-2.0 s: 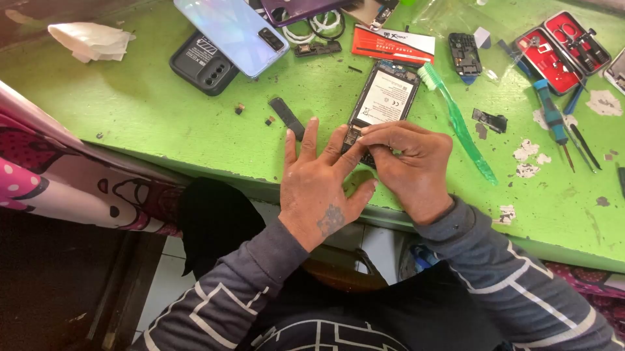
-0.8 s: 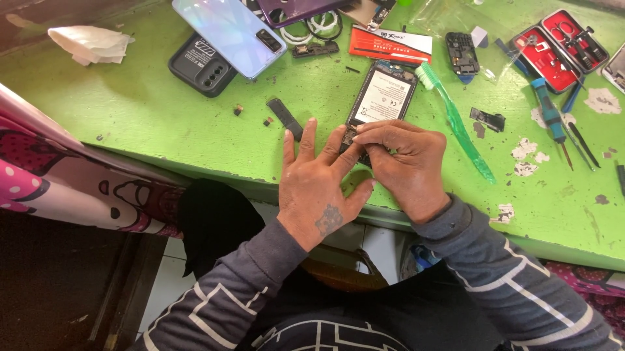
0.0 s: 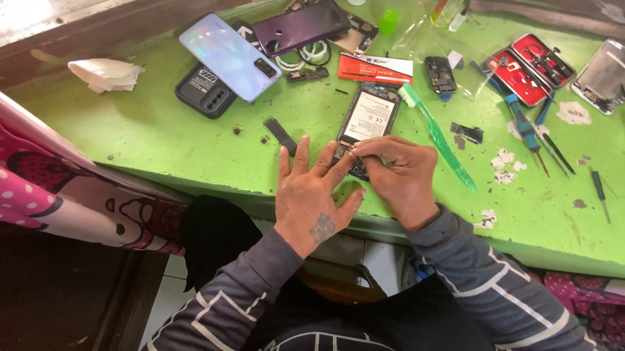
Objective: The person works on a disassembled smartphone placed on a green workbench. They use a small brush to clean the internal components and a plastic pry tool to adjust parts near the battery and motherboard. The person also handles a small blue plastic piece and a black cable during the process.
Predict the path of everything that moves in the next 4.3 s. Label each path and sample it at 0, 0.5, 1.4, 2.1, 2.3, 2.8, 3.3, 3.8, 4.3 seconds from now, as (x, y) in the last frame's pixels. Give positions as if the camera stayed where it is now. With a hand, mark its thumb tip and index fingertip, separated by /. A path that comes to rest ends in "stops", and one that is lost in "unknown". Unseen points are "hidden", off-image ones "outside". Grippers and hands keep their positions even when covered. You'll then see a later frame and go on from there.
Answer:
black double-ended pry tool: (379, 159) (382, 160) (416, 167) (379, 129) stops
right hand: (358, 151)/(356, 156) (361, 149)/(358, 156) (394, 161)/(393, 157) (371, 133)/(367, 121) (373, 130)/(370, 118) (375, 130)/(371, 116) stops

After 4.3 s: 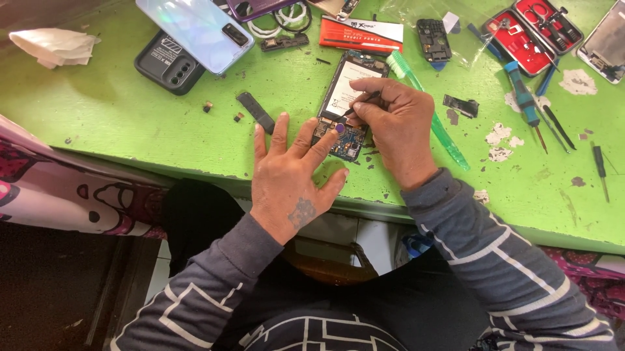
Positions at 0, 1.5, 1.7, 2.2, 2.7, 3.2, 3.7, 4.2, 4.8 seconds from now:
black double-ended pry tool: (365, 100) (396, 119) (392, 151) (383, 152) (382, 151) (384, 163) stops
small purple-lensed camera module: (340, 128) hidden hidden hidden hidden hidden hidden (295, 78) (290, 90)
left hand: (342, 170)/(335, 134) (343, 169)/(333, 136) (341, 161)/(333, 136) (340, 158)/(335, 134) (335, 159)/(337, 139) (335, 156)/(335, 153) (330, 140)/(331, 141) (290, 81)/(297, 78) (282, 81)/(289, 82)
right hand: (358, 104)/(353, 85) (381, 122)/(384, 101) (388, 150)/(384, 144) (389, 169)/(373, 166) (377, 183)/(369, 163) (397, 171)/(385, 160) (402, 170)/(390, 158) (405, 167)/(395, 158) (403, 165)/(398, 156)

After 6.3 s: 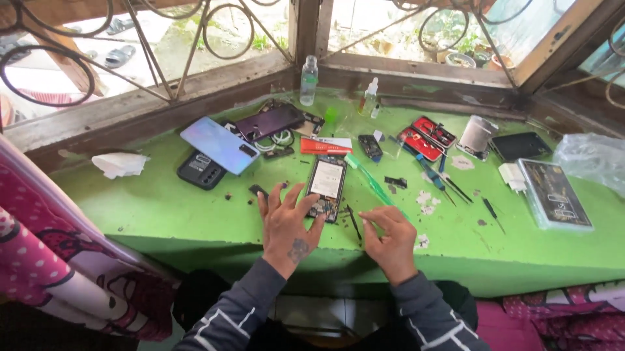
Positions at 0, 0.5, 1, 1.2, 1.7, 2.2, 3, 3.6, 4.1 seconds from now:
black double-ended pry tool: (353, 222) (353, 222) (353, 222) (353, 222) (353, 219) (370, 218) stops
right hand: (368, 220)/(361, 217) (368, 219)/(365, 215) (373, 218)/(366, 215) (376, 218)/(368, 215) (358, 230)/(354, 224) (375, 224)/(372, 215) (468, 213)/(455, 213) (434, 216)/(430, 211) (434, 216)/(430, 211)

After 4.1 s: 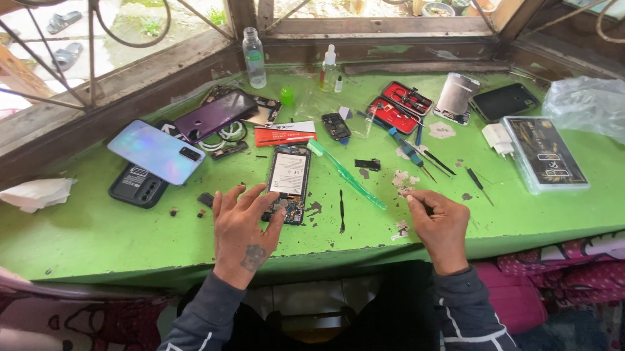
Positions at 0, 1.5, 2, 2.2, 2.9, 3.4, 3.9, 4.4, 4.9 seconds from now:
blue triangular opening pick: (344, 141) (344, 141) (344, 141) (344, 141) (343, 138) (346, 125) (304, 221) (316, 218) (320, 205)
black phone motherboard cover: (336, 127) (342, 116) (374, 146) (368, 142) hidden hidden (366, 140) stops
left hand: (280, 212)/(277, 198) (279, 205)/(276, 195) (281, 204)/(278, 196) (280, 206)/(277, 195) (280, 204)/(277, 194) (280, 204)/(276, 194) (302, 224)/(296, 216) (306, 219)/(305, 221) (309, 207)/(309, 211)
right hand: (413, 197)/(407, 193) (350, 125)/(345, 120) (387, 152)/(380, 147) (385, 152)/(373, 145) (347, 143)/(351, 134) (352, 129)/(353, 125) (302, 221)/(304, 221) (313, 218)/(314, 220) (319, 210)/(318, 214)

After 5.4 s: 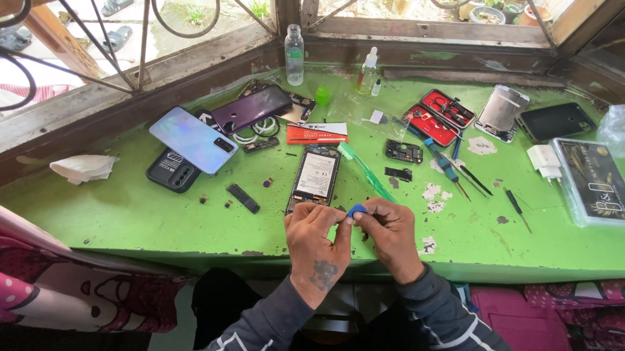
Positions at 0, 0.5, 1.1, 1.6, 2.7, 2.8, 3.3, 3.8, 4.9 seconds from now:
blue triangular opening pick: (356, 210) (372, 191) (391, 150) (371, 151) stops
small clear plastic bag with white label: (369, 114) (369, 114) (369, 114) (369, 114) (375, 112) (383, 104) (401, 113) (397, 105) (397, 98)
left hand: (351, 218)/(345, 224) (326, 218)/(317, 213) (308, 212)/(300, 205) (304, 214)/(296, 207) (306, 211)/(298, 205) (307, 211)/(299, 205) (322, 206)/(314, 199) (373, 135)/(374, 123) (376, 126)/(377, 130)
right hand: (354, 213)/(352, 217) (378, 195)/(376, 197) (399, 145)/(400, 148) (383, 154)/(379, 155) (395, 115)/(392, 121) (403, 109)/(398, 113) (423, 126)/(425, 129) (395, 136)/(392, 123) (383, 137)/(382, 131)

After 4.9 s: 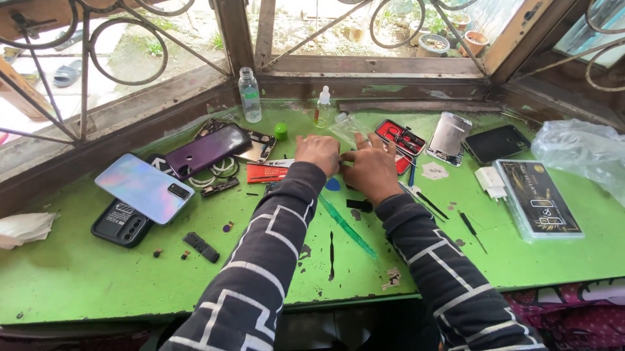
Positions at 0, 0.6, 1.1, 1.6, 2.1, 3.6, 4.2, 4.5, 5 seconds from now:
green toothbrush: (341, 221) (341, 221) (341, 221) (341, 221) (341, 221) (334, 214) (339, 213) (348, 200) (341, 197)
blue triangular opening pick: hidden (324, 166) (301, 183) (276, 201) (274, 200) (278, 193) stops
left hand: (333, 159)/(335, 162) (324, 172)/(321, 172) (267, 204)/(256, 214) (270, 199)/(266, 206) (263, 195)/(263, 200) (270, 196)/(269, 201) (266, 195)/(268, 198) (266, 195)/(268, 197) (268, 196)/(267, 192)
right hand: (340, 168)/(340, 162) (335, 166)/(336, 163) (340, 178)/(335, 181) (333, 178)/(332, 187) (330, 181)/(329, 184) (340, 217)/(344, 212) (347, 224)/(352, 217) (354, 214)/(360, 210) (346, 211)/(344, 198)

